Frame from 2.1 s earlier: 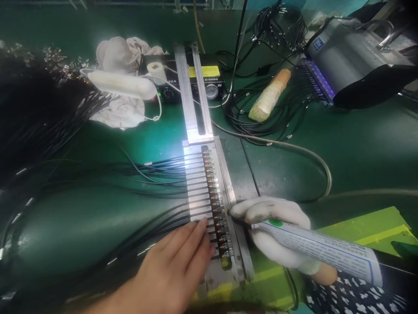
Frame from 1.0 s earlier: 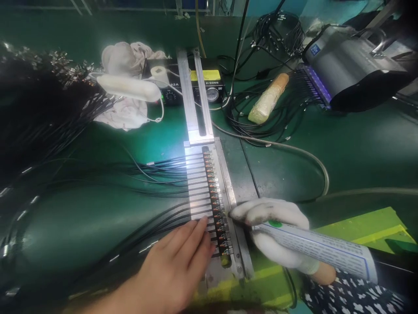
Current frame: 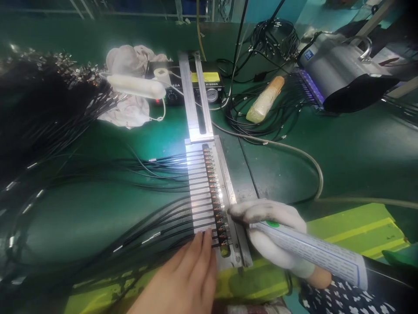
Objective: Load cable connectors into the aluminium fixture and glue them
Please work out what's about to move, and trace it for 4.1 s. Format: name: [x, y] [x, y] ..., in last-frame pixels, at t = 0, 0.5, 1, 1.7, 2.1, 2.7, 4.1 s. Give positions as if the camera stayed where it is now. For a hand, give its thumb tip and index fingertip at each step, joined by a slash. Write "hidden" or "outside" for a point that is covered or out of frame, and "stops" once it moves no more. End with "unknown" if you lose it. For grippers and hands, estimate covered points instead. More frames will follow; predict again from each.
glue dispenser syringe: [312, 248] [314, 250] [316, 250] [314, 247] [310, 242] [325, 252] [321, 264]
right hand: [244, 238]/[244, 222] [247, 240]/[245, 226] [247, 241]/[244, 226] [250, 232]/[246, 224] [249, 231]/[244, 221] [257, 231]/[253, 224] [252, 245]/[250, 240]

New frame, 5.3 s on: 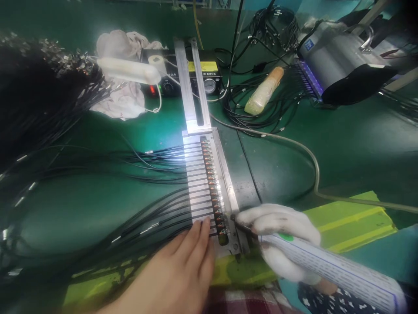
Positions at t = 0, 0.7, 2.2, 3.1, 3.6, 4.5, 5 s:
glue dispenser syringe: [330, 265] [318, 260] [317, 258] [327, 274] [332, 280] [332, 280] [338, 301]
left hand: [212, 267]/[215, 242] [209, 267]/[213, 243] [208, 263]/[214, 241] [211, 266]/[214, 242] [206, 265]/[214, 244] [206, 265]/[216, 241] [203, 267]/[215, 243]
right hand: [256, 244]/[251, 235] [251, 243]/[248, 232] [250, 240]/[247, 230] [257, 251]/[253, 243] [259, 257]/[254, 248] [260, 255]/[256, 245] [260, 272]/[255, 261]

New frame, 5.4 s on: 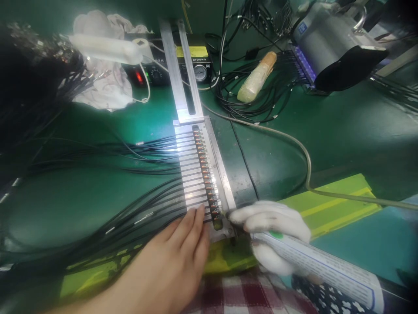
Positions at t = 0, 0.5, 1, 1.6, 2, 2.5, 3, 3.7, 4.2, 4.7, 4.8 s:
glue dispenser syringe: [319, 265] [324, 270] [322, 268] [319, 261] [334, 284] [326, 280] [331, 284] [328, 280] [326, 277] outside outside
right hand: [251, 247]/[245, 235] [253, 250]/[249, 241] [255, 251]/[247, 240] [250, 243]/[245, 232] [259, 263]/[253, 247] [253, 263]/[247, 245] [256, 264]/[249, 248] [257, 263]/[248, 245] [253, 258]/[247, 243] outside/[363, 161] outside/[400, 113]

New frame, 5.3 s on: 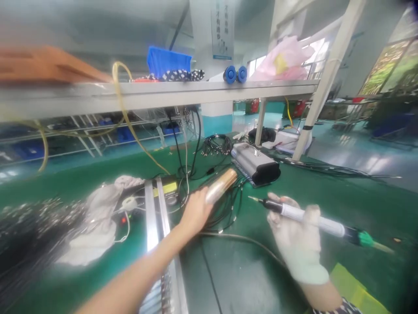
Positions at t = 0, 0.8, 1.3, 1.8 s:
glue dispenser syringe: [317, 222] [238, 231] [203, 198] [198, 187]
tape-wrapped syringe sleeve: [219, 188] [190, 271] [183, 240] [212, 213]
left hand: [208, 206]/[207, 192] outside/[159, 278] [167, 285]/[172, 248] outside/[141, 285]
right hand: [318, 205]/[286, 203] [234, 214]/[212, 226] [186, 221]/[190, 217] [196, 203]/[205, 188]

